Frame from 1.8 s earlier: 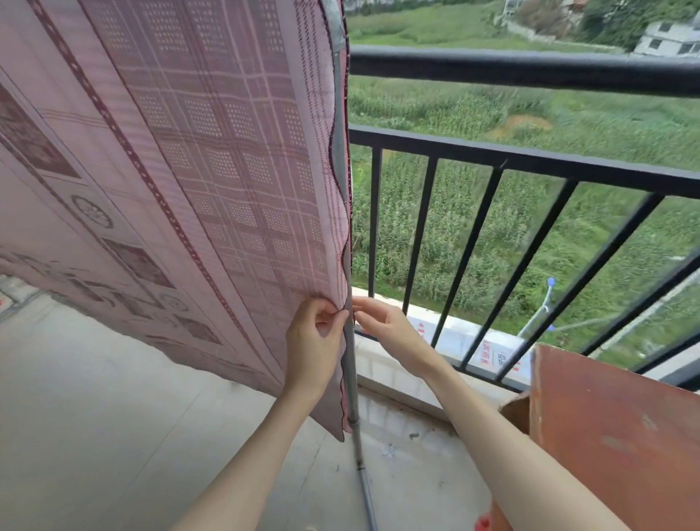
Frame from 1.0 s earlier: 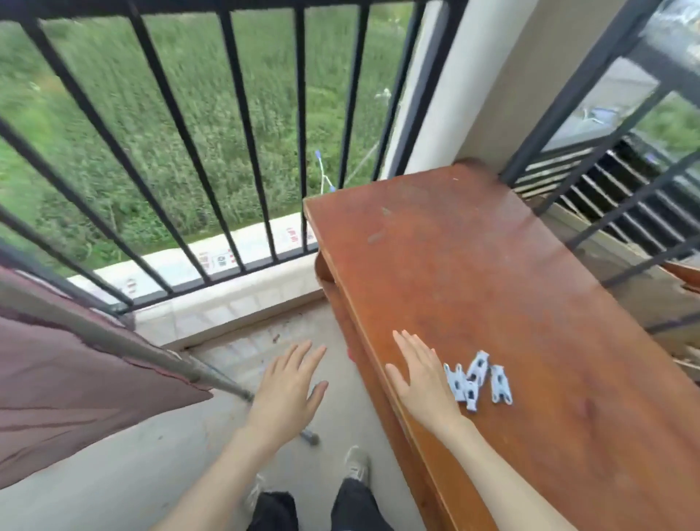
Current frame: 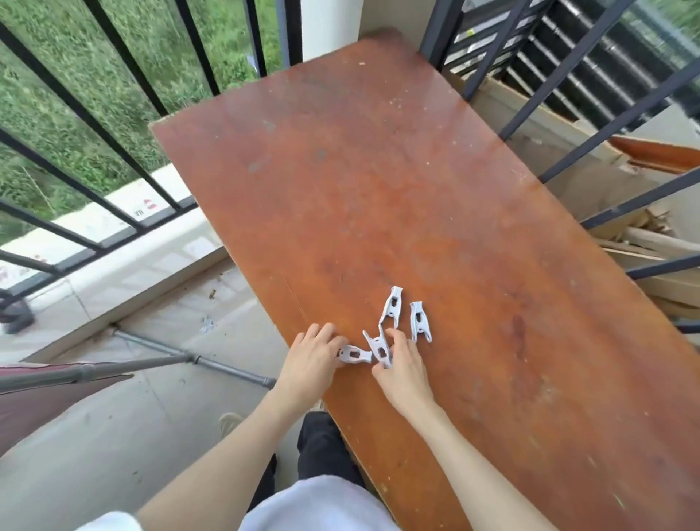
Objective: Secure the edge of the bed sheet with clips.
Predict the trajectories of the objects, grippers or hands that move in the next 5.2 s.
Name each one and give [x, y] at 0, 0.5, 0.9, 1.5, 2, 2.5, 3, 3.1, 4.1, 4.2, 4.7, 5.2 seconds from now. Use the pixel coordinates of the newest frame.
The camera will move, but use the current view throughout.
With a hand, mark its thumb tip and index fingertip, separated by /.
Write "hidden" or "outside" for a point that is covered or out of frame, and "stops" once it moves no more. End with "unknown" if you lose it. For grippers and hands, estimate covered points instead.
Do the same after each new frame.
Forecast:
pale blue plastic clip: [353, 355] [96, 311] outside hidden hidden hidden hidden hidden hidden hidden hidden hidden
pale blue plastic clip: [378, 347] [127, 325] outside hidden hidden hidden hidden hidden hidden hidden hidden hidden
left hand: [339, 349]/[349, 328] [118, 327]/[109, 320] outside unknown
right hand: [378, 359]/[384, 326] [165, 318]/[166, 298] outside unknown

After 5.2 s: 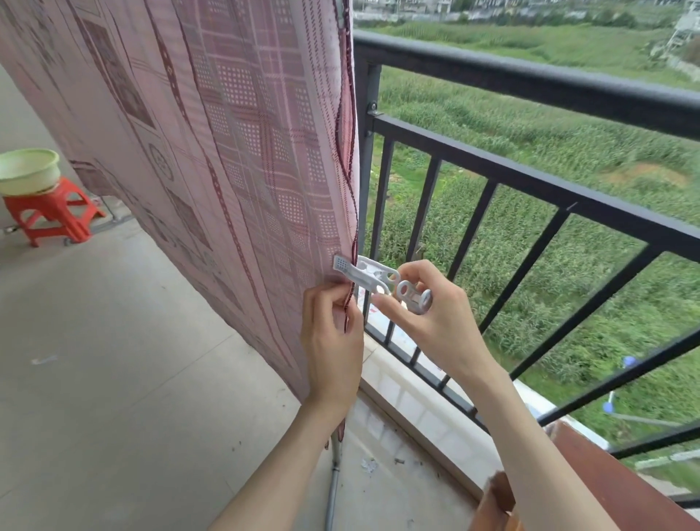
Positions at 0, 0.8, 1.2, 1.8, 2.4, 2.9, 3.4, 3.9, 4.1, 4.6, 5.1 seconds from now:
pink patterned bed sheet: [202, 142] [235, 210] [229, 211] [233, 217] [239, 247] [244, 273] [254, 271] [253, 254] [261, 134] stops
pale blue plastic clip: [366, 274] [340, 284] stops
pale blue plastic clip: [413, 297] [354, 397] [346, 397] [352, 409] [365, 440] [354, 431] [349, 423] [349, 411] stops
left hand: [346, 300]/[348, 288] [342, 379]/[334, 385] [330, 393]/[331, 394] [342, 395]/[340, 393] [329, 391]/[329, 401] [330, 401]/[327, 405] [339, 400]/[345, 402] [343, 406]/[341, 415] [360, 444]/[355, 428] outside outside
right hand: [367, 299]/[388, 283] [343, 397]/[340, 390] [336, 392]/[342, 396] [347, 412]/[334, 400] [366, 411]/[358, 415] [359, 426]/[352, 435] [356, 419]/[346, 441] [364, 402]/[338, 431] [388, 429]/[386, 441] outside outside

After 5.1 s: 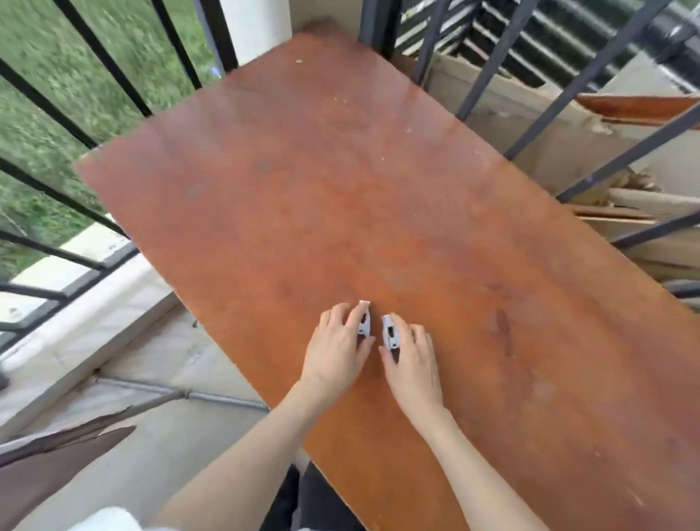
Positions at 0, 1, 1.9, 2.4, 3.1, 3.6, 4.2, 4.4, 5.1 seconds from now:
pale blue plastic clip: [390, 333] outside hidden hidden hidden hidden hidden hidden hidden
left hand: [370, 336]/[364, 299] outside unknown
right hand: [384, 349]/[392, 315] outside unknown

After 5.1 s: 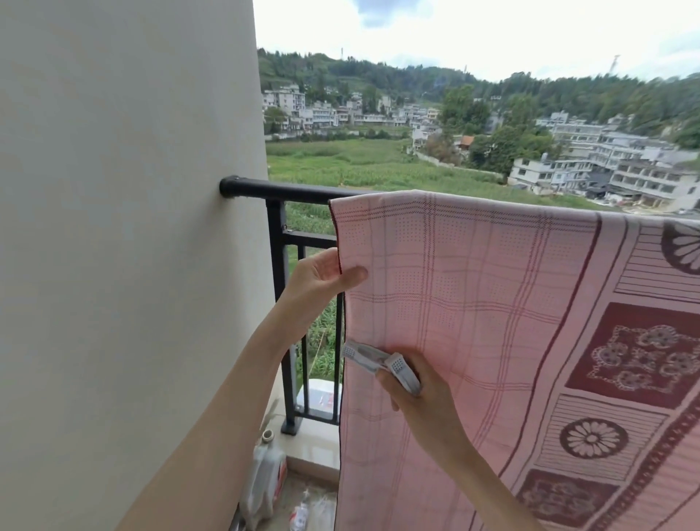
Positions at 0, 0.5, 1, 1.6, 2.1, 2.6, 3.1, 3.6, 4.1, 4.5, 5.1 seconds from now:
pink patterned bed sheet: [536, 367] [528, 386] [527, 354] [525, 360] [520, 361] [524, 362] [525, 370] [493, 387] [475, 420] [464, 429] [467, 446]
pale blue plastic clip: [365, 356] [369, 413] [348, 448] [326, 440] [316, 432] [319, 429] [323, 421] [335, 425] stops
pale blue plastic clip: [402, 373] [406, 437] [370, 488] [327, 484] [319, 469] [329, 462] [319, 469] [347, 519] [355, 504] stops
left hand: [374, 275]/[371, 252] [350, 317]/[350, 312] [356, 385]/[352, 382] [349, 399]/[342, 403] [349, 399]/[338, 411] [350, 393]/[329, 402] [350, 393]/[331, 408] [318, 431]/[331, 433] [343, 483]/[355, 465] [346, 479]/[350, 479] [343, 518]/[351, 498]
right hand: [378, 373]/[376, 359] [384, 435]/[385, 423] [362, 463]/[351, 465] [321, 463]/[312, 464] [311, 447]/[303, 449] [318, 451]/[308, 450] [314, 432]/[309, 432] [340, 483]/[334, 492] [343, 494]/[352, 498] [355, 496]/[354, 506] [347, 490]/[351, 502]

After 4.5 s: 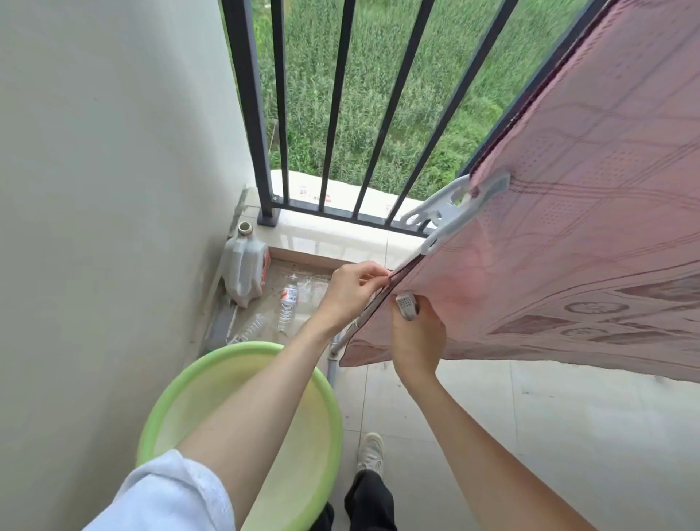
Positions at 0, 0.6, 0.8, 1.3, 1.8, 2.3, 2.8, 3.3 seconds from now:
pink patterned bed sheet: [569, 219] [561, 240] [557, 246] [544, 240] [541, 240] [535, 244] stops
pale blue plastic clip: [407, 307] [409, 307] [411, 313] [370, 341] [369, 335] [362, 330] [363, 324] [365, 317]
left hand: [386, 279]/[392, 279] [378, 316]/[387, 297] [379, 300]/[378, 299] [373, 293]/[376, 294] [369, 299]/[371, 297] [375, 299]/[368, 307] [373, 304]/[358, 315] [361, 301]/[355, 309]
right hand: [402, 298]/[399, 308] [390, 291]/[394, 303] [387, 302]/[395, 313] [360, 338]/[355, 336] [356, 346]/[357, 348] [356, 344]/[346, 345] [352, 337]/[345, 335] [349, 327]/[345, 327]

